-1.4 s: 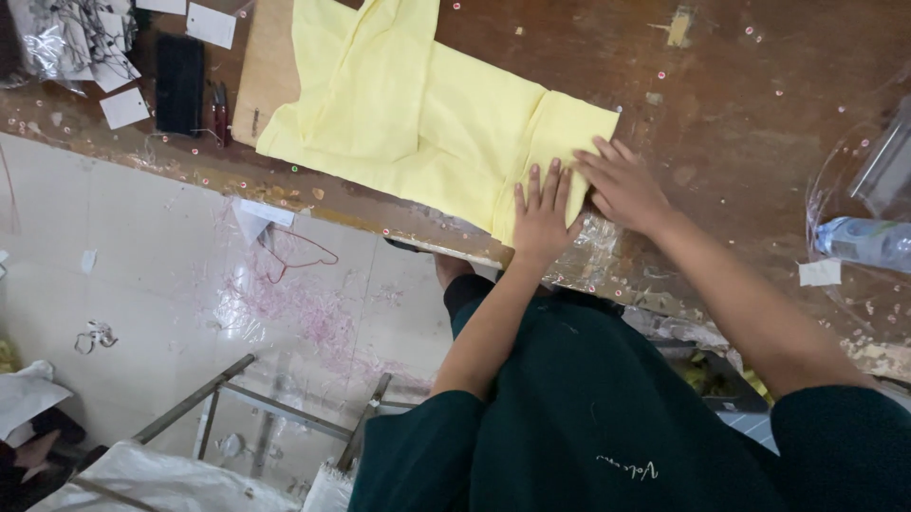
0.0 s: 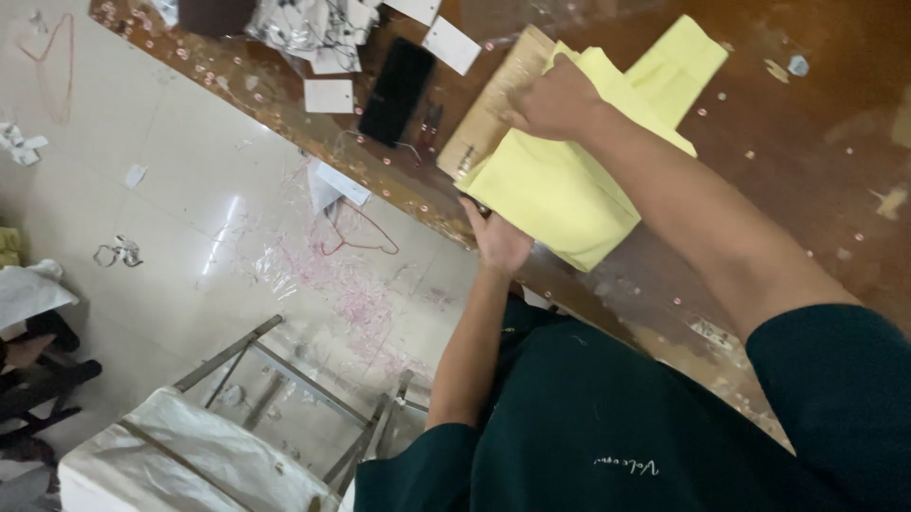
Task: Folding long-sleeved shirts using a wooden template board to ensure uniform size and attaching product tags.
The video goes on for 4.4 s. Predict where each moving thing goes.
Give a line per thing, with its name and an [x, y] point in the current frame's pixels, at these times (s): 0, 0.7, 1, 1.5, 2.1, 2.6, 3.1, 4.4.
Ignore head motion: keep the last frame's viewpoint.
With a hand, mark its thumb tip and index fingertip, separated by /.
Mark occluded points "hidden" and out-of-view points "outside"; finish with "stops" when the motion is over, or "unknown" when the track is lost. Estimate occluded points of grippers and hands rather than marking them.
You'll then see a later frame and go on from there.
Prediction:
yellow long-sleeved shirt: [576, 178] [547, 139] [563, 136] [618, 186] [753, 214] [734, 217] stops
wooden template board: [530, 135] [519, 124] [534, 125] [614, 156] [699, 248] [685, 245] [673, 243] [669, 248]
left hand: [463, 203]/[520, 170] [468, 174]/[480, 176] [467, 170]/[456, 175] [553, 116]/[541, 112] [622, 268]/[637, 269] [638, 250]/[627, 229] [650, 246]/[624, 233] [625, 233]/[619, 239]
right hand: [505, 114]/[536, 113] [526, 42]/[526, 32] [606, 81]/[607, 69] [676, 202]/[692, 195] [830, 253]/[828, 233] [768, 261]/[768, 239] [764, 284]/[772, 281] [750, 231]/[768, 201]

